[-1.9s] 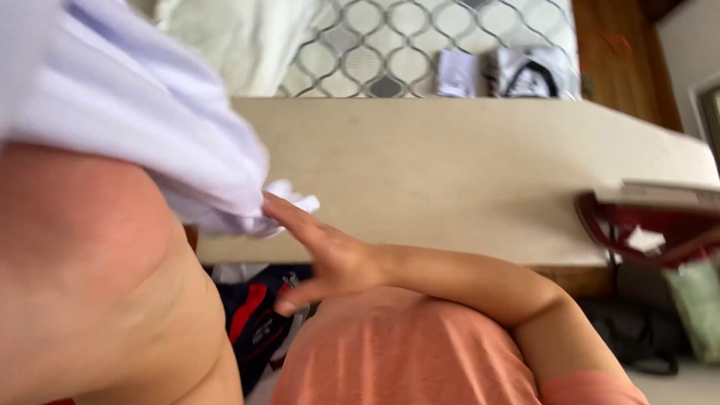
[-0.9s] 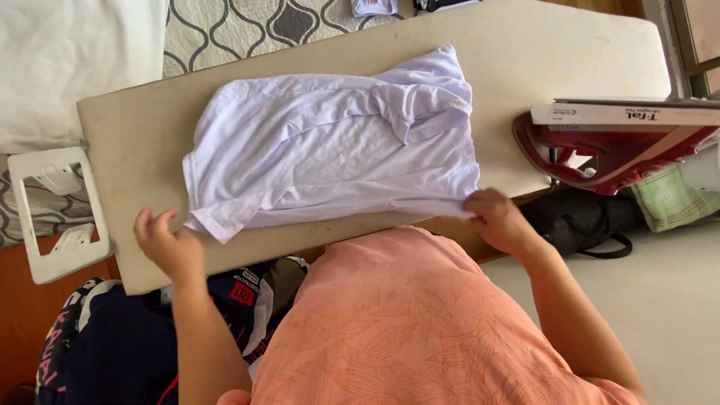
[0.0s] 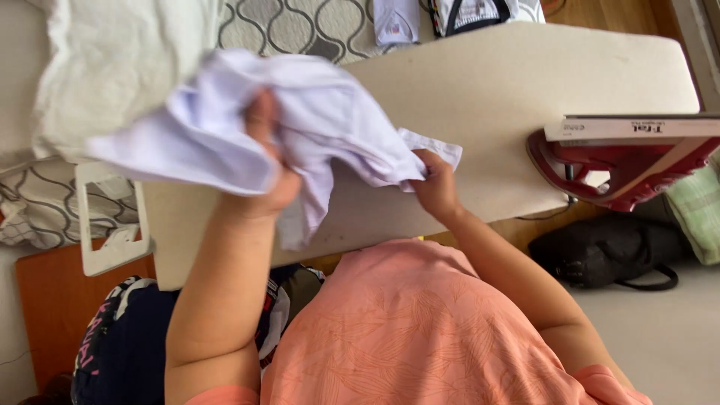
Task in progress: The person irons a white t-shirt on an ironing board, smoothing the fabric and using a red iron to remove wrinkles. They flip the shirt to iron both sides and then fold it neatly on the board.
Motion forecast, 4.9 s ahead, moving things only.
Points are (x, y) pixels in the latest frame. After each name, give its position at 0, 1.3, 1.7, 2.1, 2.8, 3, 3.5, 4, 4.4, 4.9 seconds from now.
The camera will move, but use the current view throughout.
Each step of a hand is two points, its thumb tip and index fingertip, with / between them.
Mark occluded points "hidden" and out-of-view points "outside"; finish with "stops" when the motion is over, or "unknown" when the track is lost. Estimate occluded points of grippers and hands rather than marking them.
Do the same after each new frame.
white t-shirt: (287, 118) hidden (349, 156) (355, 145) (353, 181) (345, 181) (344, 172) (354, 242) (354, 169) (360, 140)

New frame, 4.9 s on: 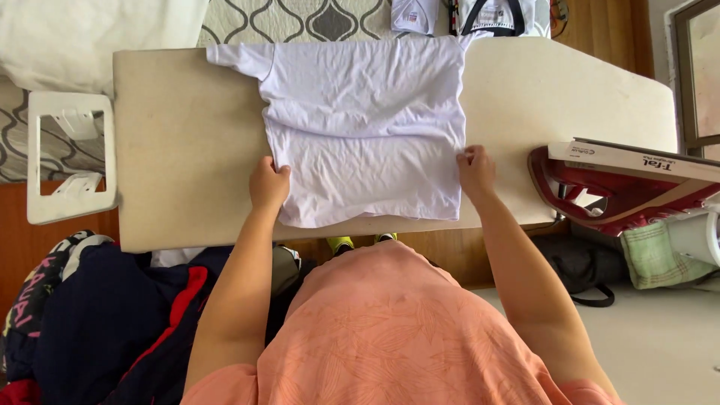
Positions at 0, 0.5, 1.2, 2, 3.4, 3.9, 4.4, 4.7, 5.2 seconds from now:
white t-shirt: (366, 124) (375, 144) (373, 156) (372, 157) (376, 153) (375, 162) (371, 153) (370, 148) (376, 153)
red steam iron: (628, 182) (628, 182) (628, 182) (628, 182) (628, 182) (628, 182) (628, 182) (621, 185) (521, 194)
left hand: (289, 168)/(278, 167) (279, 224)/(276, 231) (306, 282)/(296, 283) (284, 298)/(282, 298) (266, 242)/(271, 254) (277, 228)/(268, 232) (267, 198)/(261, 199) (322, 139)/(324, 129) (323, 73)/(320, 70)
right hand: (458, 156)/(470, 150) (487, 204)/(489, 207) (478, 251)/(479, 252) (481, 264)/(482, 265) (482, 232)/(480, 233) (485, 228)/(488, 224) (502, 196)/(506, 196) (573, 198)/(595, 205) (516, 195)/(540, 190)

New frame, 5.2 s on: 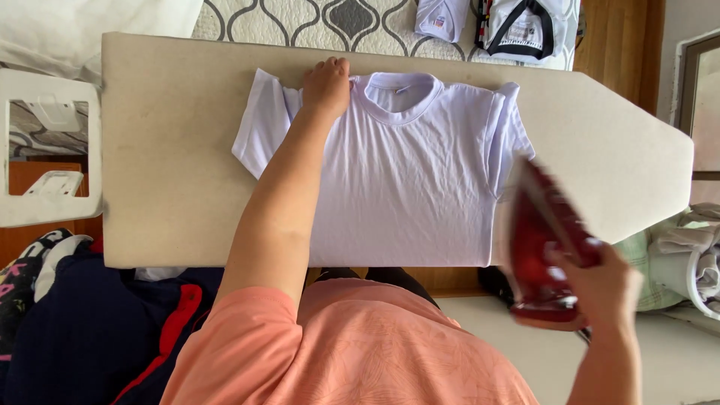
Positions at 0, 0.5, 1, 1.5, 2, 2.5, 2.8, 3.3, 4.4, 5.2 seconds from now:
white t-shirt: (394, 174) (372, 182) (355, 191) (372, 166) (352, 184) (352, 184) (368, 163) (370, 166) (379, 176) (379, 176)
red steam iron: (548, 245) (393, 195) (360, 147) (361, 207) (336, 133) (358, 184) (363, 228) (356, 242) (354, 144) (409, 251)
left hand: (345, 81)/(343, 77) (344, 86)/(330, 79) (304, 85)/(284, 84) (304, 86)/(284, 83) (261, 114)/(254, 94) (243, 154)/(235, 153) (287, 229)/(277, 236) (270, 239)/(259, 235) (349, 217)/(330, 182) (354, 194)/(350, 166)
right hand: (551, 255)/(574, 250) (383, 186)/(402, 158) (342, 125)/(360, 110) (347, 199)/(361, 172) (321, 114)/(343, 100) (341, 178)/(356, 155) (355, 241)/(361, 206) (344, 265)/(339, 230) (341, 135)/(366, 114) (403, 261)/(413, 228)

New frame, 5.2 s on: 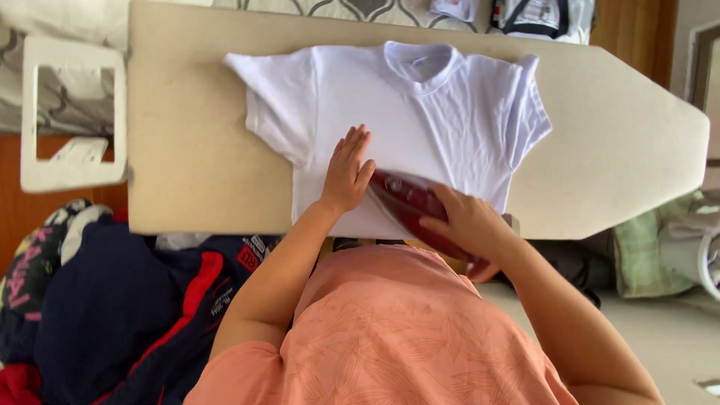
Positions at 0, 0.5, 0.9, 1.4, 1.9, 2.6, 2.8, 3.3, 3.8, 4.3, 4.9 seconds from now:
red steam iron: (428, 216) (472, 203) (478, 200) (505, 143) (493, 86) (505, 168) (506, 176) (491, 110) (448, 110) (435, 73) (454, 149)
left hand: (374, 161)/(369, 135) (419, 130)/(422, 103) (495, 72)/(489, 44) (508, 57)/(494, 46) (456, 71)/(462, 48) (430, 108)/(419, 56) (431, 109)/(415, 50) (424, 106)/(417, 76) (393, 80)/(394, 76) (386, 91)/(375, 55) (392, 83)/(377, 57)
right hand: (423, 221)/(433, 191) (469, 204)/(494, 189) (459, 222)/(472, 190) (492, 143)/(514, 127) (496, 63)/(517, 56) (508, 147)/(522, 125) (512, 158)/(533, 138) (508, 80)/(526, 64) (449, 86)/(459, 64) (441, 31)/(446, 17) (449, 119)/(457, 99)

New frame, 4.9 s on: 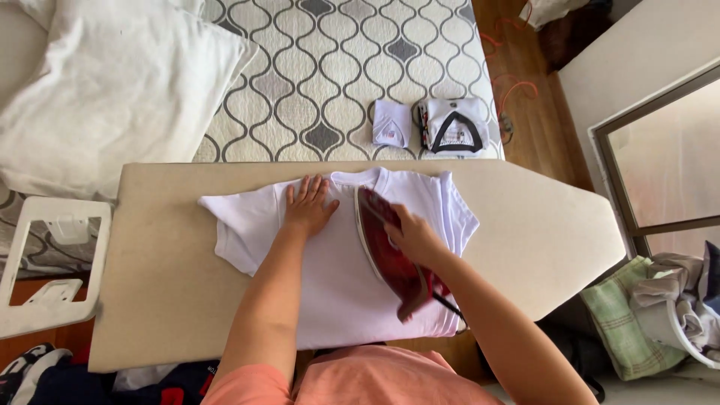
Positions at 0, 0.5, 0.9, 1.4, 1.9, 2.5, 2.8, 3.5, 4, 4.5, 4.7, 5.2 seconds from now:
white t-shirt: (349, 259) (349, 259) (346, 259) (342, 267) (348, 265) (345, 273) (353, 264) (339, 270) (348, 264) stops
red steam iron: (394, 250) (385, 290) (336, 258) (334, 244) (335, 248) (339, 247) (310, 278) (274, 249) (245, 226) (269, 253) (305, 256) (340, 223)
left hand: (338, 201)/(326, 183) (266, 202)/(241, 187) (240, 243)/(230, 245) (235, 250)/(210, 251) (237, 276)/(223, 276) (229, 278)/(218, 275) (218, 240)/(195, 237) (210, 211)/(198, 209) (190, 235)/(188, 233) (203, 208)/(209, 203) (238, 208)/(247, 204) (270, 227)/(254, 204)
right hand: (384, 226)/(389, 210) (378, 297)/(373, 266) (321, 249)/(332, 224) (317, 222)/(333, 205) (320, 226)/(334, 206) (321, 234)/(331, 203) (305, 284)/(295, 248) (265, 257)/(269, 229) (217, 220)/(238, 196) (245, 255)/(247, 234) (282, 253)/(286, 229) (317, 208)/(340, 195)

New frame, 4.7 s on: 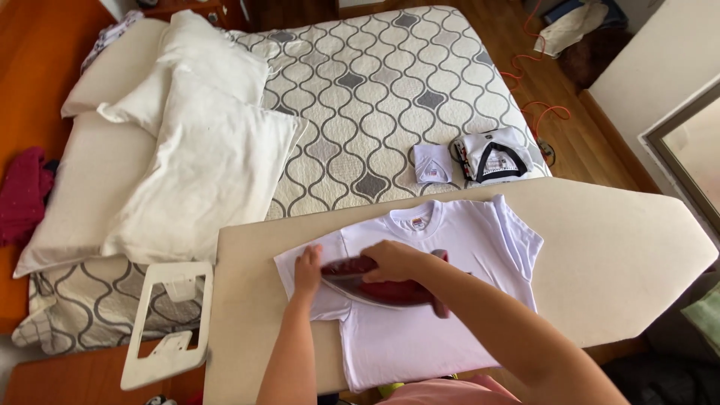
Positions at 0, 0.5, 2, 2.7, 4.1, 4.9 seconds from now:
white t-shirt: (425, 292) (425, 292) (425, 292) (425, 292) (427, 276) (428, 272)
red steam iron: (382, 281) (407, 250) (387, 301) (409, 263) (468, 258) (468, 258)
left hand: (314, 250)/(320, 246) (343, 263)/(326, 245) (316, 301)/(309, 284) (343, 266)/(330, 249) (420, 342)/(412, 316) (397, 346)/(382, 321)
right hand: (364, 279)/(362, 259) (387, 237)/(404, 225) (366, 298)/(374, 275) (394, 254)/(413, 238) (533, 260)/(529, 263) (579, 296)/(586, 303)

